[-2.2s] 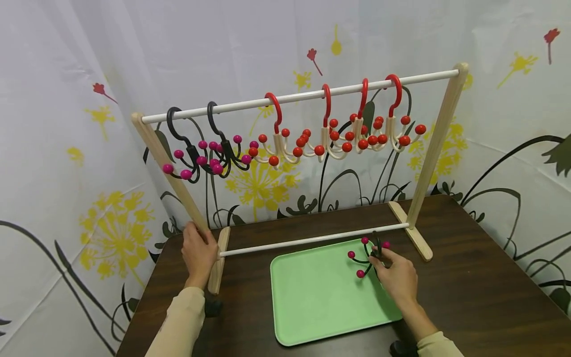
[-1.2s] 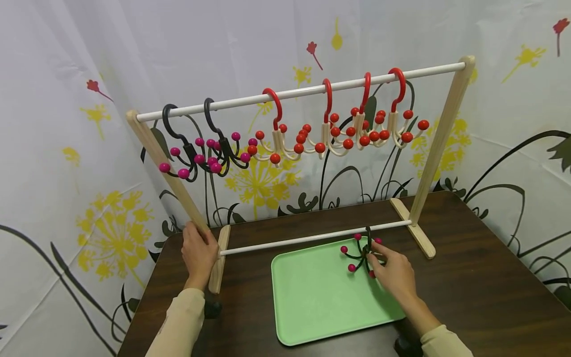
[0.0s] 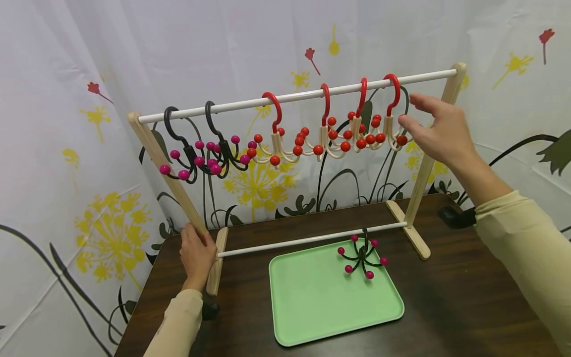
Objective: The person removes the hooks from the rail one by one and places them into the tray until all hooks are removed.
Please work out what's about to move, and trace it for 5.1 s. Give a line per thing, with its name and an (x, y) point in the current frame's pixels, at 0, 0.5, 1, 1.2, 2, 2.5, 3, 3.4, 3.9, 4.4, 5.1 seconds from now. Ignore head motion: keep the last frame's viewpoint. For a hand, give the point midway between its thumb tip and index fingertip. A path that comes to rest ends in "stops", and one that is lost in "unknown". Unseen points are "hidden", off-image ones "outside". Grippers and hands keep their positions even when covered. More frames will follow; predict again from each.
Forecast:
cream hook with red balls: (388, 124) (389, 122) (391, 122) (395, 119) (413, 112) (425, 115) (418, 179) (404, 236) (393, 278) (379, 284) (374, 280)
right hand: (391, 109) (372, 122) (377, 117) (380, 114) (399, 110) (411, 111) (406, 171) (392, 231) (380, 272) (368, 277) (362, 272)

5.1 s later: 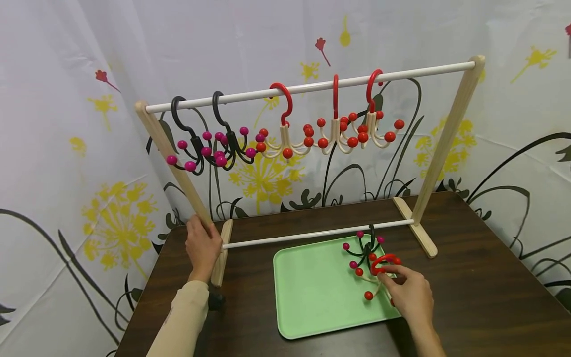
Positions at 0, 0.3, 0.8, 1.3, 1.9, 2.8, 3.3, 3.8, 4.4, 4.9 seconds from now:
cream hook with red balls: (371, 119) (371, 119) (371, 119) (371, 119) (371, 119) (373, 119) (375, 117) (386, 105) (402, 128) (371, 231)
right hand: (367, 269) (367, 269) (382, 269) (401, 202) (365, 114) (359, 118) (361, 115) (372, 105) (388, 129) (358, 227)

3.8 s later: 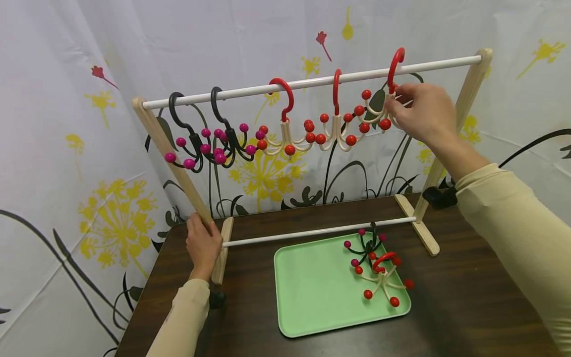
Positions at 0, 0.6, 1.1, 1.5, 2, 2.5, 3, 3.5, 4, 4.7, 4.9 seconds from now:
cream hook with red balls: (389, 101) (406, 124) (373, 230) (352, 281) (355, 293) stops
right hand: (375, 100) (391, 125) (360, 225) (338, 279) (342, 292) (345, 291) (346, 292) (345, 295) (345, 292) (362, 279) (367, 248)

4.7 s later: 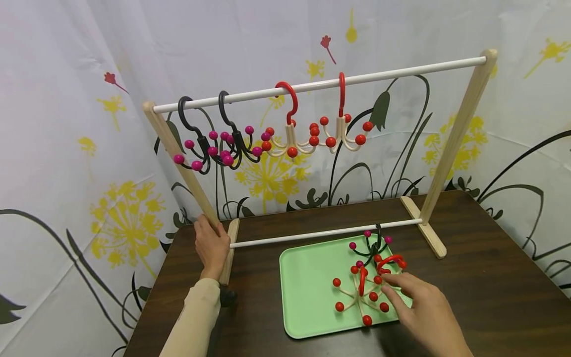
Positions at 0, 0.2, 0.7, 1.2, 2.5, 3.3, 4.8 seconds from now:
cream hook with red balls: (341, 125) (341, 125) (341, 125) (341, 125) (349, 119) (353, 189) (324, 306)
right hand: (367, 279) (372, 249) (356, 136) (325, 121) (334, 120) (337, 189) (308, 301)

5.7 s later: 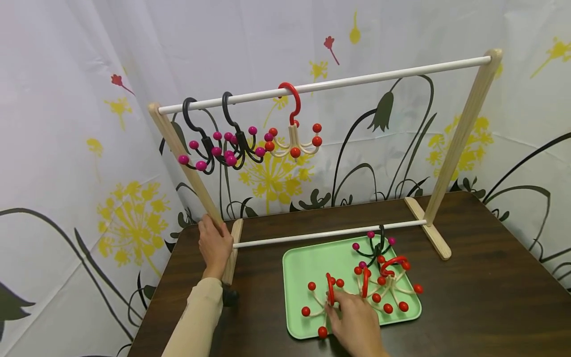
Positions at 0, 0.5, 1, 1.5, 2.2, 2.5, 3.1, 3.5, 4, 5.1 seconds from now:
cream hook with red balls: (294, 133) (294, 133) (294, 133) (294, 133) (294, 133) (293, 132) (295, 133) (299, 131) (309, 118) (337, 217)
right hand: (314, 303) (315, 299) (313, 287) (319, 199) (289, 132) (279, 125) (283, 137) (286, 136) (295, 127) (322, 215)

